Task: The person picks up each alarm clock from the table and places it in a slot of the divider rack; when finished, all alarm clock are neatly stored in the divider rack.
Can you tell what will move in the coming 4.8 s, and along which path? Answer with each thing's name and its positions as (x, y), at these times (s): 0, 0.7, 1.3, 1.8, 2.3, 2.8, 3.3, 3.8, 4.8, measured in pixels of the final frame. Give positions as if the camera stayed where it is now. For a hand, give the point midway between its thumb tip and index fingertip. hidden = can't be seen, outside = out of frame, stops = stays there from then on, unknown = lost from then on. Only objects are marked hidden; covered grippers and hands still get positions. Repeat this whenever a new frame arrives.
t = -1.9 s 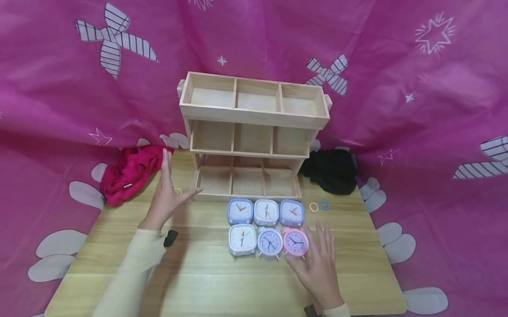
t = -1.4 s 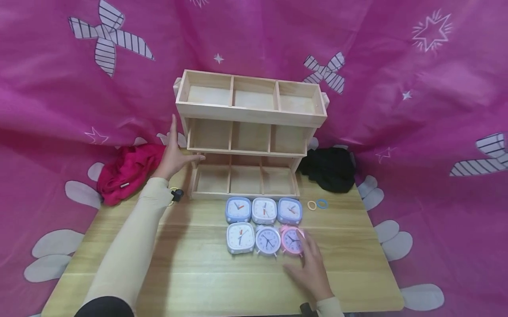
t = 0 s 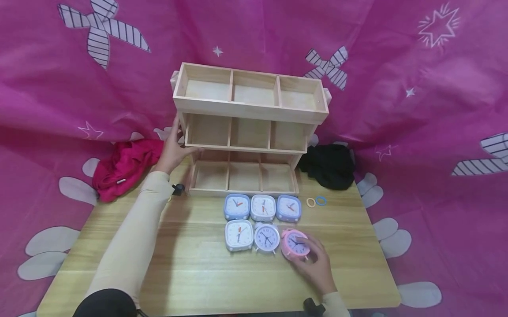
pink round alarm clock: (295, 245) (294, 183) (275, 177) (273, 180) stops
lavender round alarm clock: (267, 238) (267, 238) (267, 238) (267, 238) (267, 238) (267, 238) (266, 239) (267, 239) (275, 224)
right hand: (288, 250) (289, 188) (269, 180) (267, 186) (272, 183) (271, 224) (264, 242) (259, 241) (269, 226)

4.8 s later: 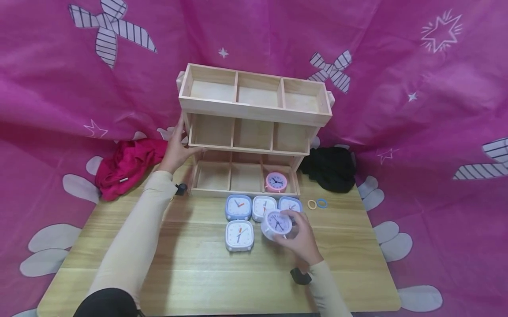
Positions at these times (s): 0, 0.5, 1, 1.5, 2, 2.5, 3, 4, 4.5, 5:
lavender round alarm clock: (277, 225) (258, 182) (246, 178) stops
white square alarm clock: (240, 235) (240, 235) (240, 235) (240, 235) (240, 235) (240, 235) (240, 235) (232, 238) (223, 241) (215, 190)
right hand: (271, 226) (252, 186) (238, 181) (236, 187) (243, 188) (246, 215) (249, 229) (226, 242) (216, 246) (209, 196)

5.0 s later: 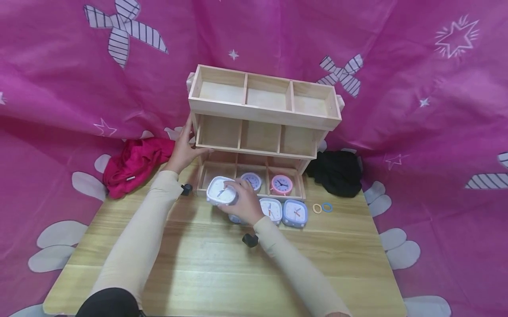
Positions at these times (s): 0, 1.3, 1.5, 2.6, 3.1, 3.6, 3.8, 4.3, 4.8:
white square alarm clock: (221, 191) (218, 178) stops
blue square alarm clock: (295, 213) (295, 213) (295, 213) (295, 213) (296, 213) (297, 218) (300, 217) (308, 153) (298, 139)
right hand: (215, 196) (212, 184) (214, 183) (285, 209) (289, 214) (289, 217) (294, 216) (301, 160) (289, 141)

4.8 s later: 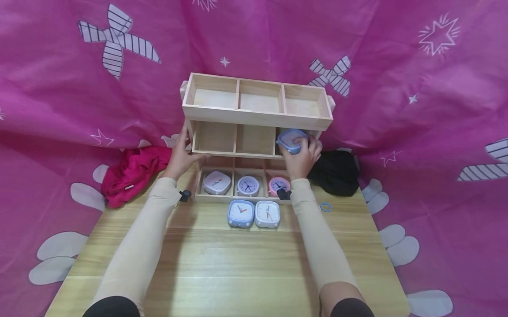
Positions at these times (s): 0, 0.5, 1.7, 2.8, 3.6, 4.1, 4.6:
white square alarm clock: (268, 214) (268, 214) (268, 214) (265, 224) (264, 157) (253, 137) (252, 138)
right hand: (283, 143) (283, 149) (264, 215) (259, 225) (259, 156) (245, 138) (242, 143)

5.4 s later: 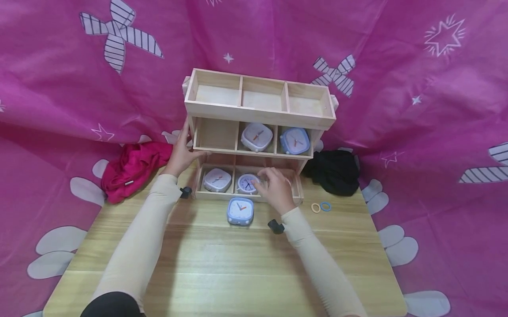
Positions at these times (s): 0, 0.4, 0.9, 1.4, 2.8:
blue square alarm clock: (240, 211) (240, 211) (238, 211) (233, 215) (215, 133)
right hand: (249, 179) (244, 211) (235, 213) (227, 217) (208, 139)

